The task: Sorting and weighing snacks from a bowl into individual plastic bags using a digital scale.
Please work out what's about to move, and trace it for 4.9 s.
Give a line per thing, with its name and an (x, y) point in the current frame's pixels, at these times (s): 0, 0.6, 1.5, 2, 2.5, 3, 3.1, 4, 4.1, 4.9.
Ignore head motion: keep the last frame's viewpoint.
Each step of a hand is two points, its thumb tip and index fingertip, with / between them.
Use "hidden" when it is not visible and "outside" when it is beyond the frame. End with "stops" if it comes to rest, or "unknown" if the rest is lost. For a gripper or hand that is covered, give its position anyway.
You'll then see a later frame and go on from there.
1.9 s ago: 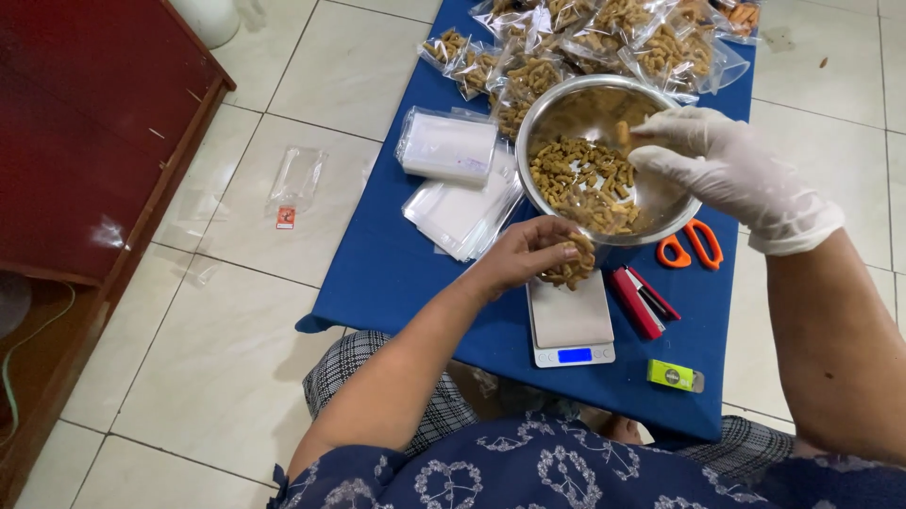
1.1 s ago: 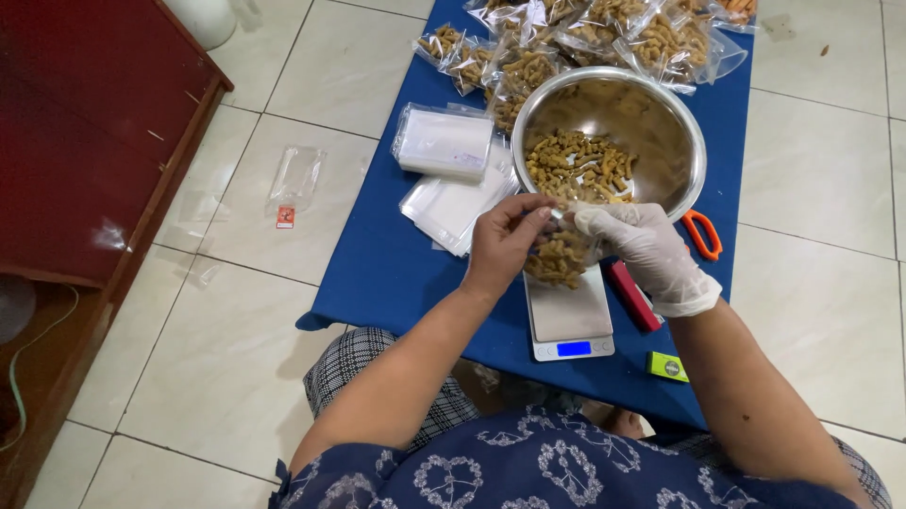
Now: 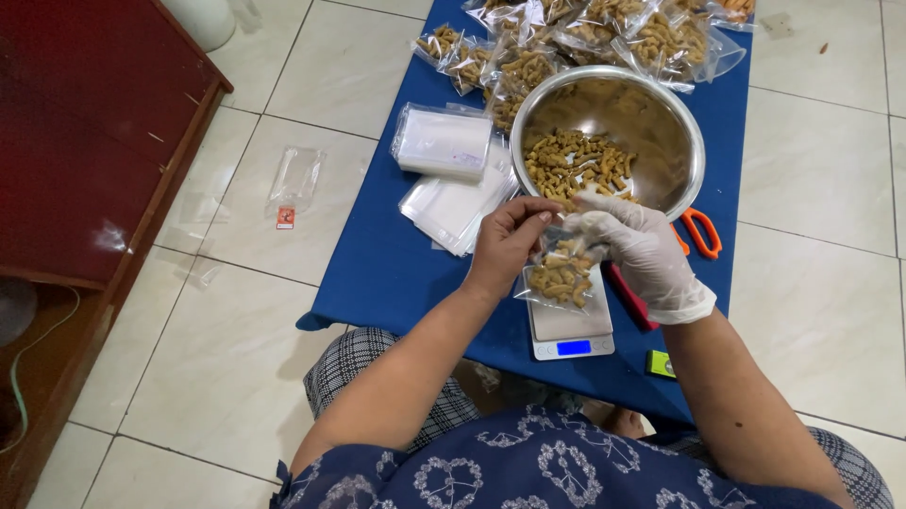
clear plastic snack bag: (559, 271) (561, 272) (562, 269) (574, 273) (576, 268) (562, 265) (564, 266) (578, 273) (578, 273) (592, 282)
red stapler: (631, 300) (631, 300) (631, 300) (631, 300) (631, 300) (631, 300) (631, 300) (630, 279) (636, 276) (676, 228)
left hand: (549, 215)/(558, 208) (533, 215)/(553, 211) (556, 219)/(562, 213) (552, 226)/(567, 213) (552, 229)/(570, 227) (561, 223)/(564, 223) (565, 227)/(569, 225) (575, 242)/(579, 241) (573, 243)/(578, 244) (593, 255)/(596, 254)
right hand: (584, 222)/(576, 196) (589, 228)/(583, 210) (577, 237)/(570, 203) (587, 228)/(583, 210) (608, 243)/(587, 222) (593, 239)/(582, 203) (602, 232)/(590, 202) (614, 288)/(631, 263) (618, 282)/(634, 261) (725, 155)/(671, 167)

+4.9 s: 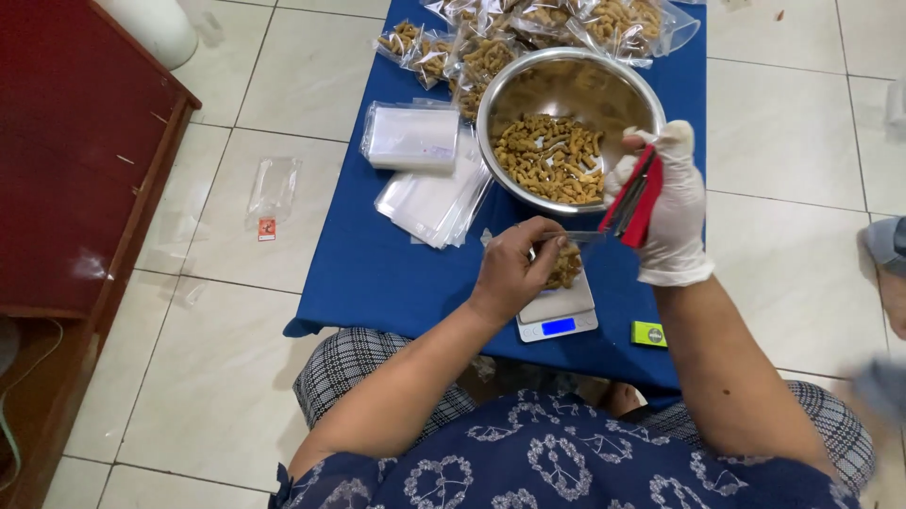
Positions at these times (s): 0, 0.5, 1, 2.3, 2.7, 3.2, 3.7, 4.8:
clear plastic snack bag: (563, 260) (570, 264) (575, 269) (579, 266) (579, 265) (559, 230) (548, 216) hidden
red stapler: (633, 198) (611, 206) (609, 206) (600, 202) (600, 200) (634, 231) (608, 257) (621, 261)
left hand: (562, 234)/(565, 233) (568, 245)/(573, 239) (575, 248)/(575, 248) (583, 279)/(579, 259) (585, 278)/(581, 256) (553, 242)/(557, 216) (537, 225)/(535, 202) (451, 189)/(453, 172)
right hand: (677, 123)/(628, 141) (617, 148)/(604, 145) (597, 152)/(596, 150) (599, 145)/(588, 145) (595, 146)/(586, 150) (595, 241)/(617, 215) (593, 252)/(619, 232) (617, 25)/(610, 34)

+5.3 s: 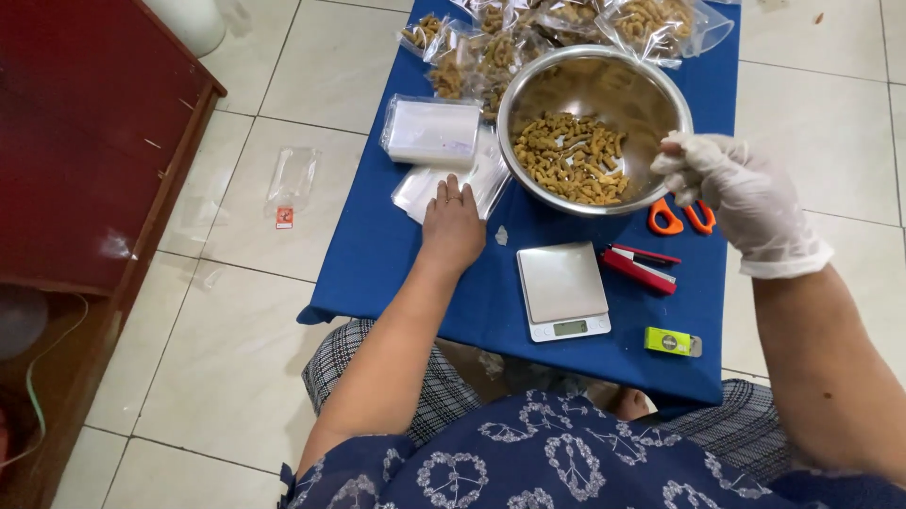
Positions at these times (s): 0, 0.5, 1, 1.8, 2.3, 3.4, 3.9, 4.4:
clear plastic snack bag: hidden hidden hidden (470, 193) (575, 248) (578, 236) (580, 243) (613, 257)
left hand: (479, 220)/(465, 184) (478, 222)/(459, 182) (473, 213)/(458, 184) (466, 185)/(464, 171) (592, 210)/(599, 212) (585, 202)/(583, 203) (591, 202)/(592, 197) (597, 221)/(601, 204)
right hand: (688, 143)/(662, 145) (668, 172)/(645, 175) (661, 177)/(638, 183) (678, 174)/(656, 170) (585, 230)/(585, 205) (590, 215)/(587, 209) (588, 218)/(583, 209) (593, 229)/(603, 184)

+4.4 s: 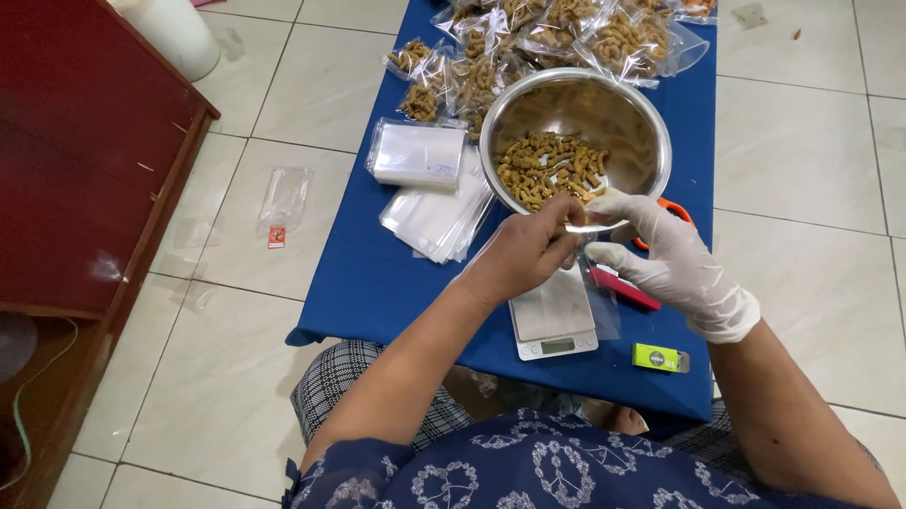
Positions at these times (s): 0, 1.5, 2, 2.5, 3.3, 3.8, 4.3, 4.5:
clear plastic snack bag: (595, 276) (544, 127) (534, 141) (566, 145) (575, 146) (542, 145) (538, 153) (546, 157)
handful of brown snacks: hidden hidden hidden (598, 120) (578, 125) hidden hidden hidden
handful of brown snacks: hidden hidden hidden hidden hidden hidden (574, 191) (585, 137)
left hand: (578, 240)/(581, 223) (512, 102)/(521, 108) (519, 99)/(537, 107) (551, 127)/(567, 123) (563, 145)/(572, 126) (524, 124)/(543, 100) (522, 131)/(539, 108) (530, 143)/(546, 121)
right hand: (574, 249)/(583, 204) (556, 176)/(577, 155) (548, 210)/(542, 196) (601, 114)/(596, 104) (577, 105)/(563, 81) (538, 193)/(544, 145) (569, 198)/(570, 182) (577, 174)/(568, 152)

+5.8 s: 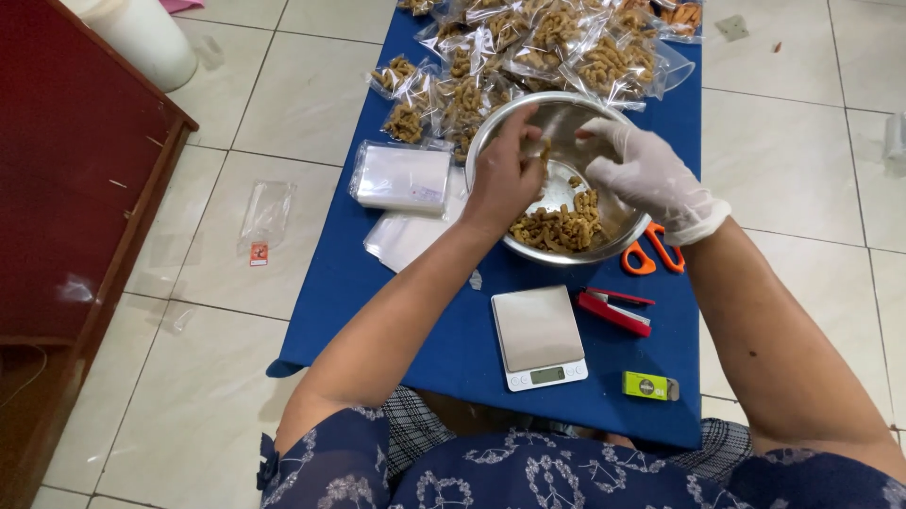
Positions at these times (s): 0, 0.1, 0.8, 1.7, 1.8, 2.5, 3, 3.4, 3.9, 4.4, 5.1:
clear plastic snack bag: (546, 163) (547, 164) (577, 191) (591, 196) (587, 203) (578, 245) (572, 241) (553, 232) (555, 250) (550, 323) (546, 323)
left hand: (530, 160)/(539, 106) (534, 158)/(538, 99) (579, 228)/(580, 199) (589, 229)/(592, 197) (579, 240)/(589, 208) (565, 265)/(587, 227) (563, 268)/(583, 234) (547, 263)/(563, 205) (569, 262)/(572, 243) (481, 200)/(487, 175) (448, 186)/(455, 170)
right hand: (588, 174)/(571, 138) (566, 175)/(569, 122) (591, 173)/(591, 142) (629, 165)/(618, 139) (650, 153)/(635, 141) (596, 223)/(589, 218) (581, 213)/(576, 219) (604, 155)/(602, 116) (554, 234)/(549, 212) (563, 303)/(560, 300) (644, 248)/(638, 257)

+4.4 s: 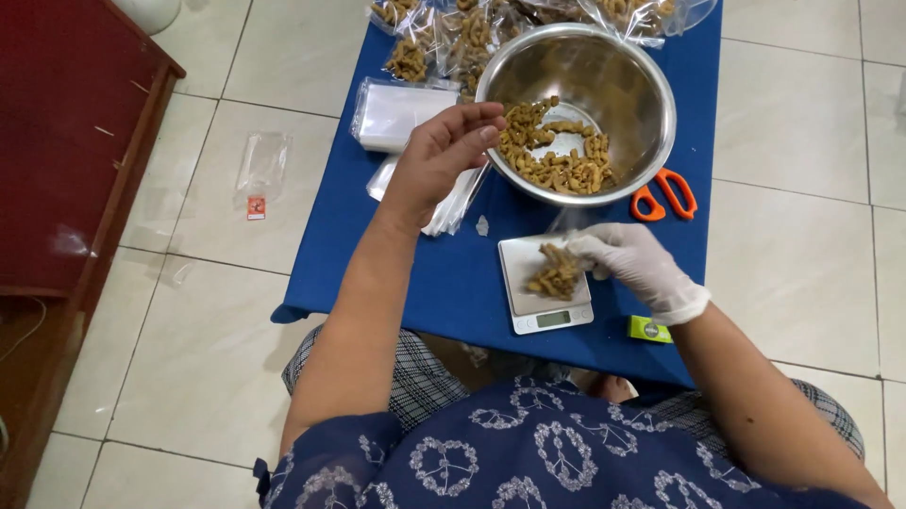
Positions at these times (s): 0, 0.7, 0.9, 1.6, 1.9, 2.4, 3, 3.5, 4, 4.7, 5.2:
clear plastic snack bag: (558, 267) (554, 267) (554, 267) (554, 267) (554, 267) (551, 272) (571, 255) (580, 245) (593, 250) (594, 256) (595, 262)
left hand: (493, 131)/(498, 106) (458, 116)/(465, 100) (456, 115)/(464, 100) (467, 121)/(475, 104) (471, 125)/(480, 109) (521, 207)/(521, 193) (572, 262)/(584, 249) (582, 253)/(602, 218) (578, 268)/(595, 241) (581, 271)/(596, 247) (579, 271)/(605, 255)
right hand: (572, 246)/(568, 244) (656, 189)/(648, 200) (654, 188)/(642, 197) (607, 206)/(602, 196) (597, 212)/(598, 212) (566, 239)/(566, 237) (622, 238)/(616, 248) (655, 223)/(633, 217) (641, 230)/(618, 231) (661, 233)/(622, 231) (620, 262)/(609, 249)

